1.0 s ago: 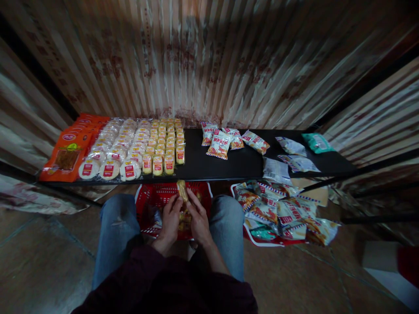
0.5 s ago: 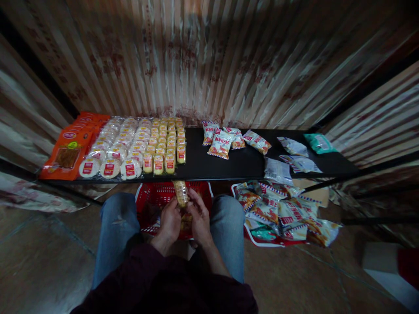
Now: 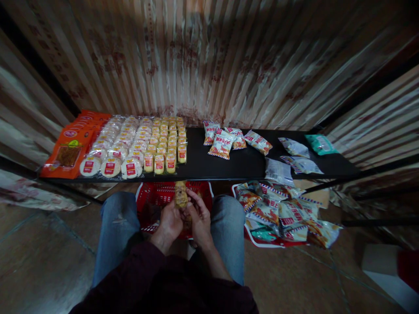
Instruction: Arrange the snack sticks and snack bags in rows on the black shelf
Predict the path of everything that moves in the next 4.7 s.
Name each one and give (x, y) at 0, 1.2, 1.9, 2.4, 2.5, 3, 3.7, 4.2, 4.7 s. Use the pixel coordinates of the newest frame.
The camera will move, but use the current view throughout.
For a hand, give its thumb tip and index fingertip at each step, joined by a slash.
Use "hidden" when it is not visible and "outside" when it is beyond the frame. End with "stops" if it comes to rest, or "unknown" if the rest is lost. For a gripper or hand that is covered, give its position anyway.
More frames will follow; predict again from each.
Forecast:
yellow wrapped snack stick with red label: (181, 194) (186, 194) (188, 185) (190, 174) (189, 171) (187, 164) (184, 161) stops
left hand: (181, 199)/(184, 197) (184, 195)/(182, 192) (186, 197)/(185, 186) (183, 190)/(187, 180) (182, 188)/(187, 178) (184, 185)/(188, 172) (182, 181)/(187, 167) (183, 182)/(188, 168) (188, 182)/(191, 171)
right hand: (189, 203)/(189, 192) (195, 202)/(191, 195) (191, 192)/(192, 184) (190, 181)/(192, 173) (190, 178)/(192, 170) (189, 170)/(190, 162) (189, 167)/(187, 158) (189, 167)/(187, 159) (197, 155)/(195, 151)

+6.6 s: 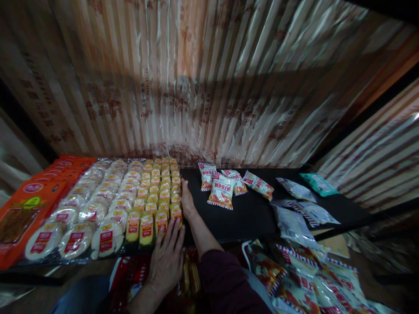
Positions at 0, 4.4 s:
left hand: (184, 247)/(184, 228) (164, 290)/(164, 276)

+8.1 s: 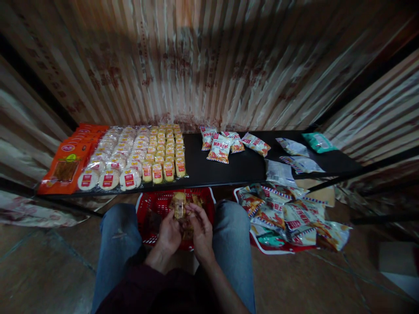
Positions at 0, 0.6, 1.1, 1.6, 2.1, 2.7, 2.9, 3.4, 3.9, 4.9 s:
yellow wrapped snack stick with red label: (179, 206) (183, 209) (188, 202) (188, 198) (193, 198) (189, 184) (188, 178) (183, 169) (179, 169) (180, 167)
left hand: (177, 209)/(182, 207) (182, 210)/(186, 207) (186, 207)/(190, 205) (190, 207)/(185, 205) (193, 213)/(190, 205) (187, 200)/(184, 189) (185, 194)/(183, 182) (182, 186)/(180, 173) (180, 185)/(183, 174) (179, 182)/(183, 172)
right hand: (191, 213)/(190, 206) (191, 216)/(187, 208) (193, 215)/(193, 206) (194, 213)/(192, 206) (194, 207)/(193, 199) (192, 190)/(190, 184) (190, 184)/(189, 178) (186, 174)/(185, 169) (186, 175)/(185, 169) (188, 156)/(186, 152)

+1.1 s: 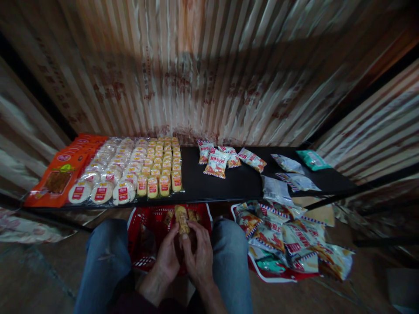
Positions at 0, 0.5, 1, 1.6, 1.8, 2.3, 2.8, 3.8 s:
yellow wrapped snack stick with red label: (182, 220) (183, 216) (188, 215) (185, 200) (184, 193) (179, 183) (175, 183) (176, 181)
left hand: (180, 226)/(184, 223) (185, 225)/(179, 224) (187, 233)/(184, 223) (181, 217)/(179, 205) (179, 211)/(179, 198) (177, 202)/(176, 188) (175, 201)/(178, 189) (174, 197)/(179, 187)
right hand: (187, 235)/(187, 225) (188, 233)/(187, 224) (188, 226)/(188, 217) (187, 207)/(186, 200) (185, 201)/(185, 194) (182, 189)/(181, 183) (182, 190)/(181, 183) (185, 170)/(182, 166)

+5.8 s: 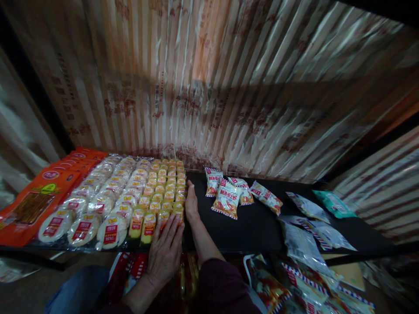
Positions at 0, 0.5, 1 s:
right hand: (193, 185)/(189, 181) (191, 178)/(184, 174) (202, 207)/(195, 198)

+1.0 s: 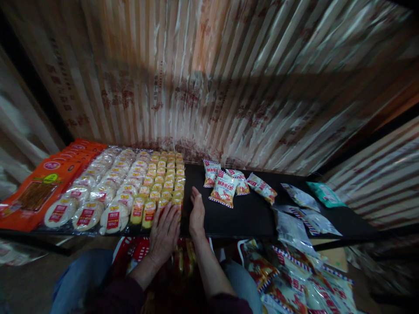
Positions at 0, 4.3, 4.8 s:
left hand: (177, 223)/(181, 212) (157, 295)/(162, 297) (164, 255)/(161, 243)
right hand: (200, 195)/(194, 188) (188, 275)/(185, 269) (187, 261)/(194, 252)

